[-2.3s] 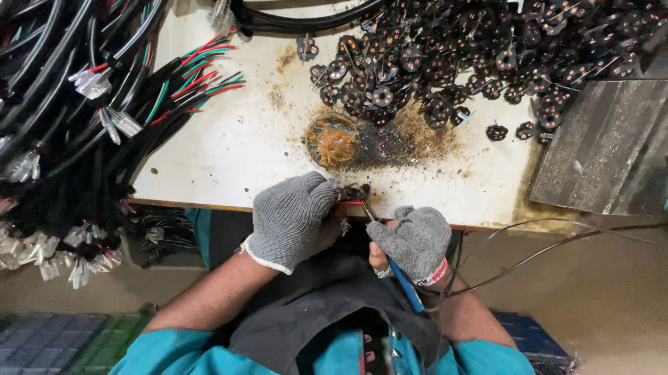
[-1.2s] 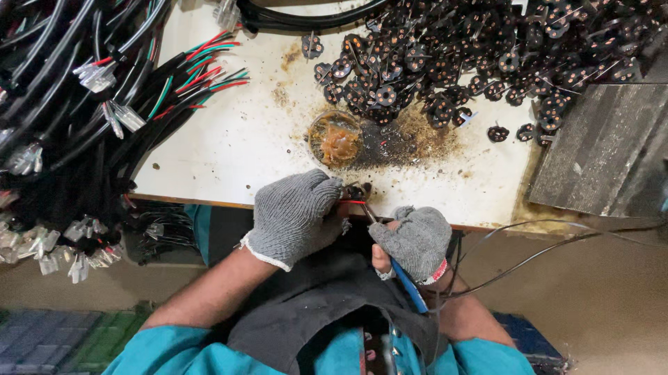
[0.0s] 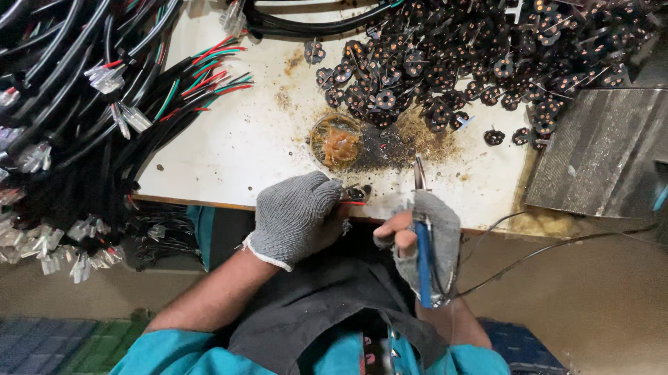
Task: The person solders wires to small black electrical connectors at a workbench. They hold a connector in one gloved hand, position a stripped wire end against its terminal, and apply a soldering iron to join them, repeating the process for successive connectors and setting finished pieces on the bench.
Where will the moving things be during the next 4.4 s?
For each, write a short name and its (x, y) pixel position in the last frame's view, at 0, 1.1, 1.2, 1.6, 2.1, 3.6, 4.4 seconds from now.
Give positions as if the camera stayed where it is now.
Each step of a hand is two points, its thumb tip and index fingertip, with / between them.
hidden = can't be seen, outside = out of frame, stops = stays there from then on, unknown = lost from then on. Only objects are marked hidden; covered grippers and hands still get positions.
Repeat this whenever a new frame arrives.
blue-handled soldering iron: (422, 231) (408, 221) (409, 223) (419, 243) (432, 248) (407, 231) (382, 224)
small black round connector: (354, 194) (355, 202) (355, 203) (363, 209) (309, 176) (328, 202) (346, 198)
black cable with red and green wires: (342, 201) (342, 206) (347, 210) (347, 223) (295, 207) (293, 217) (330, 203)
left hand: (346, 207)/(334, 202) (342, 218)/(344, 201) (340, 220)/(341, 205) (347, 236)/(352, 222) (304, 197)/(296, 199) (307, 229)/(300, 225) (329, 223)/(324, 212)
right hand: (394, 226)/(391, 217) (360, 208)/(378, 205) (366, 211)/(394, 203) (374, 238)/(375, 223) (382, 224)/(407, 216) (363, 215)/(385, 219) (356, 206)/(359, 205)

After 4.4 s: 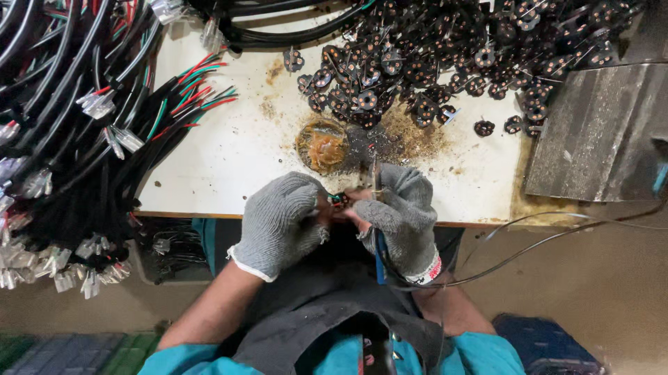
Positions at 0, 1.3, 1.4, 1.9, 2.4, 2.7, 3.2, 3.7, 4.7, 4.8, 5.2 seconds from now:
blue-handled soldering iron: (377, 223) (390, 259) (390, 257) (383, 259) (384, 261) (389, 260) (385, 261) (389, 261) (504, 190) (525, 173) (476, 185)
small black round connector: (483, 128) (483, 128) (483, 128) (483, 128) (483, 128) (483, 128) (483, 128) (483, 128) (483, 128) (483, 128) (448, 141)
left hand: (325, 225)/(318, 216) (333, 204)/(324, 200) (333, 205)/(324, 200) (333, 211)/(326, 203) (332, 215)/(325, 202) (333, 209)/(326, 202) (335, 209)/(326, 201) (334, 211)/(326, 201) (334, 203)/(324, 203) stops
right hand: (350, 207)/(352, 206) (362, 250)/(365, 235) (363, 250)/(365, 234) (366, 248)/(358, 234) (366, 249)/(359, 237) (371, 253)/(365, 235) (370, 251)/(361, 237) (373, 246)/(365, 235) (486, 175)/(513, 159) (495, 154)/(524, 148) (452, 158)/(463, 152)

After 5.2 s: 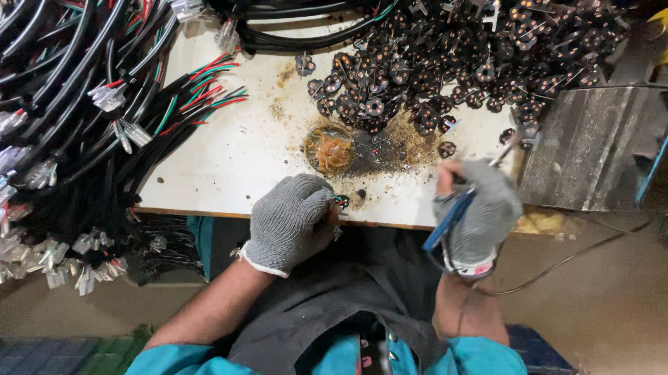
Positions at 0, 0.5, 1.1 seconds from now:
blue-handled soldering iron: (472, 193) (461, 180) (417, 196)
small black round connector: (447, 150) (416, 159) (387, 172)
right hand: (450, 167)/(461, 161) (420, 162)/(457, 152) (386, 185)/(391, 179)

